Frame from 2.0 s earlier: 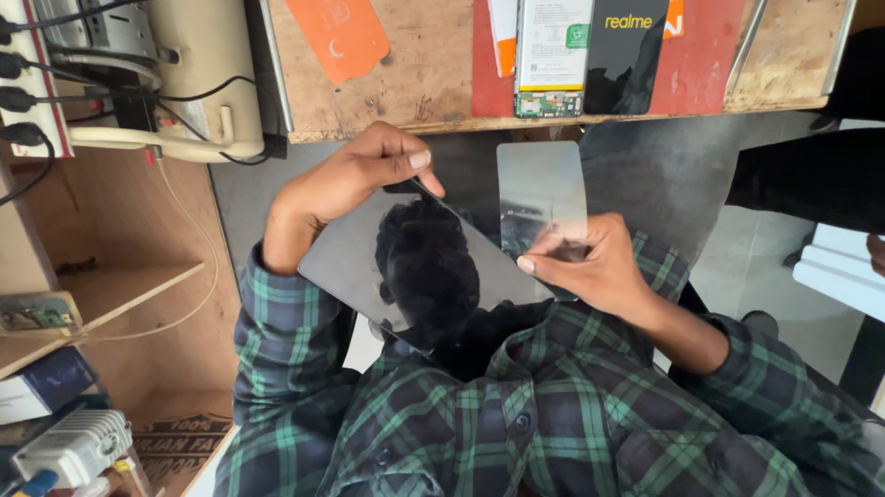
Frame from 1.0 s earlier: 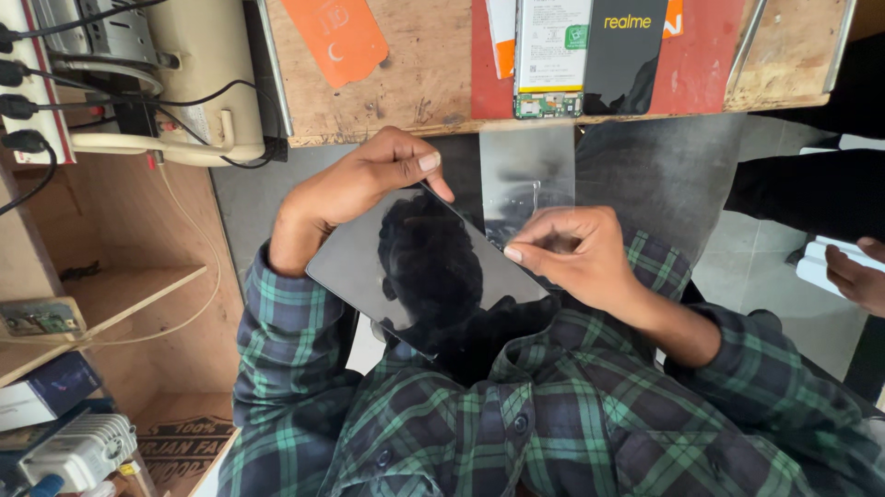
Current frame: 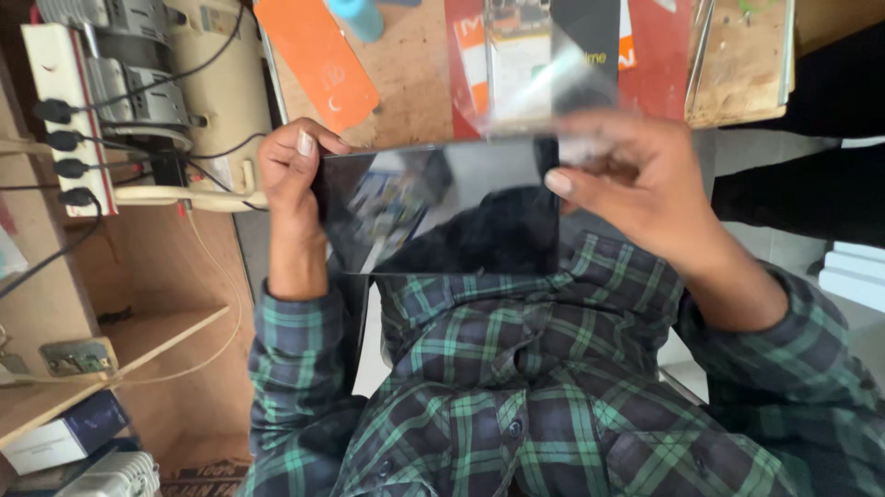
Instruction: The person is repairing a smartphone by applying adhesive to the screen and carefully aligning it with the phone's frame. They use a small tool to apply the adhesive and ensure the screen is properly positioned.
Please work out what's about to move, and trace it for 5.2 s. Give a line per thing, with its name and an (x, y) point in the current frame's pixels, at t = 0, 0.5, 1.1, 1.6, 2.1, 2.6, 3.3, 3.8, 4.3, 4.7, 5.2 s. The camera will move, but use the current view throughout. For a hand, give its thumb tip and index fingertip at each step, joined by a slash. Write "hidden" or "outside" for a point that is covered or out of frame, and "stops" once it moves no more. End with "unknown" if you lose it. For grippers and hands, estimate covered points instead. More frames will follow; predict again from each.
black tablet with red patterned back: (440, 207) (473, 214) (481, 277) (493, 295) (498, 321) (500, 314) (503, 305) (518, 300) (523, 308) (501, 286) (475, 261)
clear plastic film sheet: (526, 83) (512, 117) (474, 299) (467, 290) (457, 337) (458, 360) (516, 365) (533, 376) (526, 357) (507, 290) (471, 249)
left hand: (311, 138)/(340, 154) (329, 202)/(357, 205) (472, 266)/(498, 240) (491, 311)/(501, 279) (481, 325)/(494, 303) (493, 354)/(488, 311) (474, 363)/(469, 319) (476, 346)/(449, 326) (456, 335)/(438, 320) (425, 286)/(412, 285) (415, 258)/(399, 270)
right hand: (558, 181)/(548, 136) (564, 135)/(559, 121) (535, 227)/(535, 219) (537, 278)/(536, 270) (531, 319)/(528, 308) (549, 333)/(550, 319) (615, 337)/(594, 314) (643, 345)/(605, 307) (619, 321)/(603, 310) (574, 281)/(583, 279) (547, 253)/(553, 248)

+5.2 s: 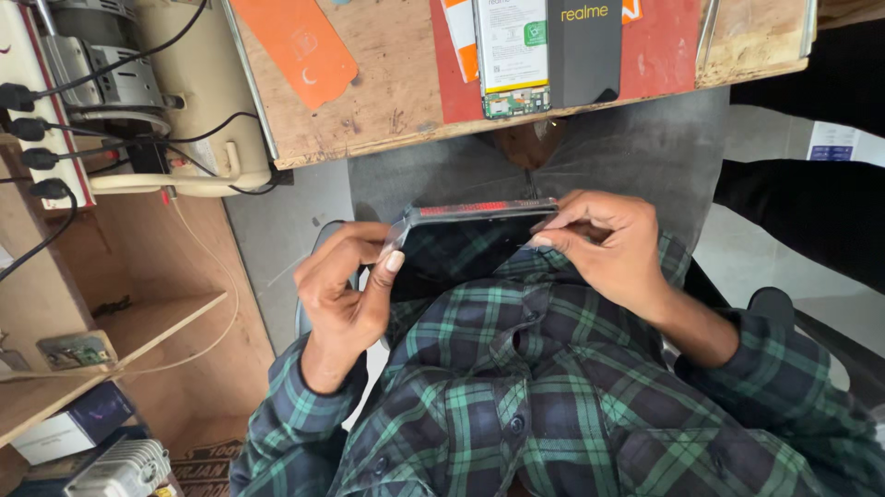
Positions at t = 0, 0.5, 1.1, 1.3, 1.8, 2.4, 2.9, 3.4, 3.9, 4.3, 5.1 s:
black tablet with red patterned back: (463, 248) (455, 244) (458, 240) (452, 226) (453, 223) (463, 233) (477, 236) (473, 226) (479, 233) (461, 239) (458, 251)
clear plastic film sheet: (463, 235) (452, 235) (460, 232) (467, 233) (465, 229) (474, 237) (484, 240) (481, 232) (487, 236) (472, 228) (487, 212)
left hand: (400, 248)/(383, 261) (391, 256)/(378, 256) (386, 248)/(377, 252) (397, 253)/(387, 261) (403, 256)/(388, 265) (405, 258)/(392, 263) (423, 262)/(405, 264) (425, 265)/(411, 272) (420, 258)/(405, 258) (395, 235)/(374, 214) (424, 220)/(415, 218)
right hand: (543, 235)/(549, 230) (523, 241)/(528, 237) (533, 232)/(537, 228) (537, 217)/(544, 204) (534, 211)/(528, 190) (551, 223)/(553, 218) (558, 235)/(560, 232) (557, 218)/(561, 213) (567, 233)/(570, 228) (539, 234)/(548, 231) (552, 215)/(548, 186)

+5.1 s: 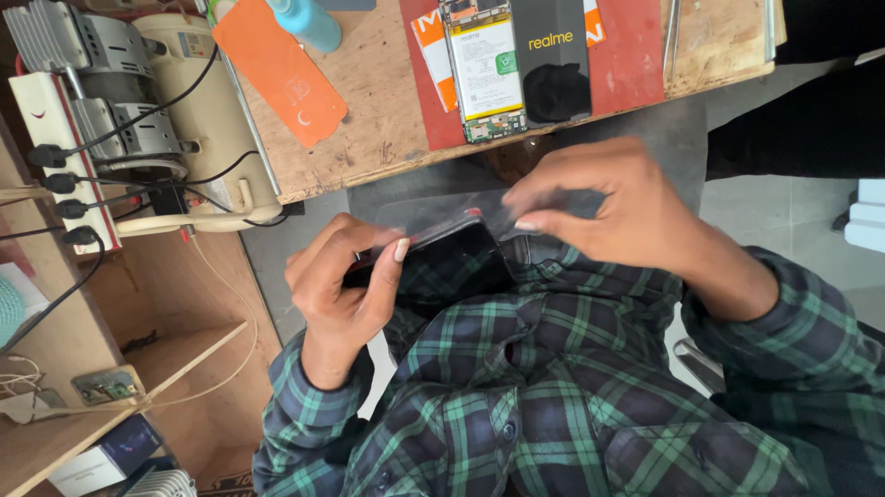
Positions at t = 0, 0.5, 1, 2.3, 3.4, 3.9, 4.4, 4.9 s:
black tablet with red patterned back: (436, 262) (449, 255) (447, 293) (445, 267) (440, 299) (426, 294) (420, 260) (438, 291)
clear plastic film sheet: (463, 224) (470, 221) (491, 306) (577, 197) (649, 360) (634, 365) (650, 197) (646, 310)
left hand: (402, 235)/(391, 234) (432, 260)/(417, 235) (428, 318)/(420, 314) (415, 277)/(401, 267) (439, 354)/(426, 351) (412, 337)/(401, 323) (397, 273)/(378, 262) (419, 330)/(406, 318)
right hand: (526, 223)/(519, 195) (525, 236)/(514, 225) (536, 277)/(528, 267) (510, 258)/(511, 248) (523, 326)/(536, 305) (507, 292)/(514, 283) (522, 247)/(525, 237) (504, 289)/(512, 270)

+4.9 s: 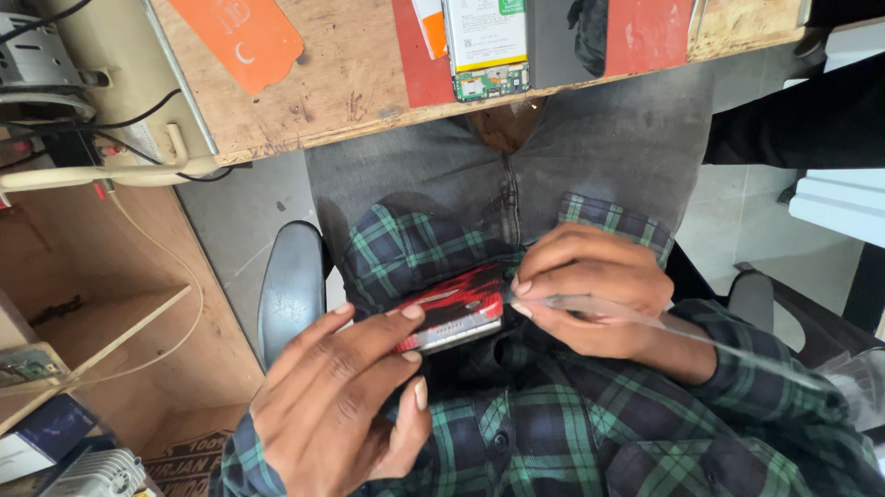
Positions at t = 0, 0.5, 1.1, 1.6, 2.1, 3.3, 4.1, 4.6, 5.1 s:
black tablet with red patterned back: (445, 312) (438, 314) (436, 278) (437, 267) (380, 237) (355, 207) stops
clear plastic film sheet: (678, 331) (653, 416) (622, 278) (601, 228) (382, 107) stops
left hand: (422, 360)/(407, 348) (436, 394)/(420, 379) (418, 308)/(395, 293) (410, 286)/(393, 274) (308, 207)/(308, 208) (246, 151)/(259, 177) (251, 143)/(262, 170) stops
right hand: (515, 301)/(528, 282) (509, 318)/(528, 305) (500, 268)/(506, 257) (502, 270)/(507, 249) (602, 134)/(602, 96) (553, 129)/(567, 78) (552, 133)/(559, 87) (549, 139)/(562, 87) (542, 126)/(557, 66)

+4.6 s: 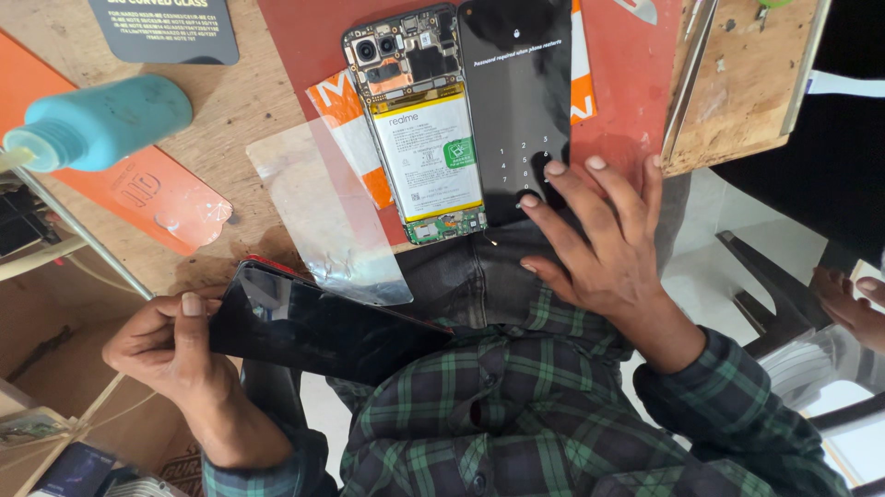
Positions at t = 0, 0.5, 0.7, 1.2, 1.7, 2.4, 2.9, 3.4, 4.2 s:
left hand: (192, 297)/(209, 310) (191, 294)/(211, 311) (192, 293)/(211, 310) (194, 289)/(212, 307) (204, 287)/(218, 301) (205, 294)/(219, 308) stops
right hand: (520, 258)/(531, 200) (511, 241)/(524, 174) (508, 238)/(522, 166) (507, 231)/(526, 141) (519, 244)/(517, 177) (528, 256)/(523, 190) (530, 250)/(525, 184) (533, 244)/(529, 176) (526, 232)/(537, 142)

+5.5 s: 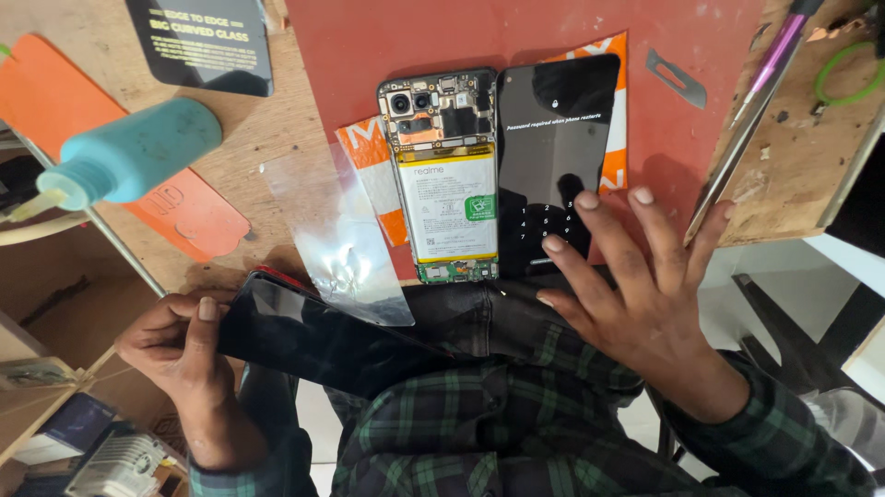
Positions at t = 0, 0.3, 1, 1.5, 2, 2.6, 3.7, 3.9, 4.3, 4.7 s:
black tablet with red patterned back: (326, 338) (329, 335) (329, 345) (307, 351) (254, 355) (229, 366) (235, 369) (235, 371) (234, 371) (268, 349)
left hand: (209, 302)/(221, 316) (209, 300)/(219, 314) (218, 305)/(222, 307) (210, 305)/(214, 307) (199, 311)/(196, 310) (197, 323)/(186, 312) (198, 326)/(188, 314) (196, 326)/(187, 315) (191, 321)/(182, 313) (199, 314)/(195, 307)
right hand: (539, 297)/(554, 238) (536, 294)/(558, 237) (533, 306)/(558, 246) (453, 273)/(413, 251) (393, 214)/(342, 186) (451, 168)/(395, 168) (407, 194)/(374, 186) (414, 233)/(356, 201) (363, 229)/(317, 199) (520, 284)/(526, 255)

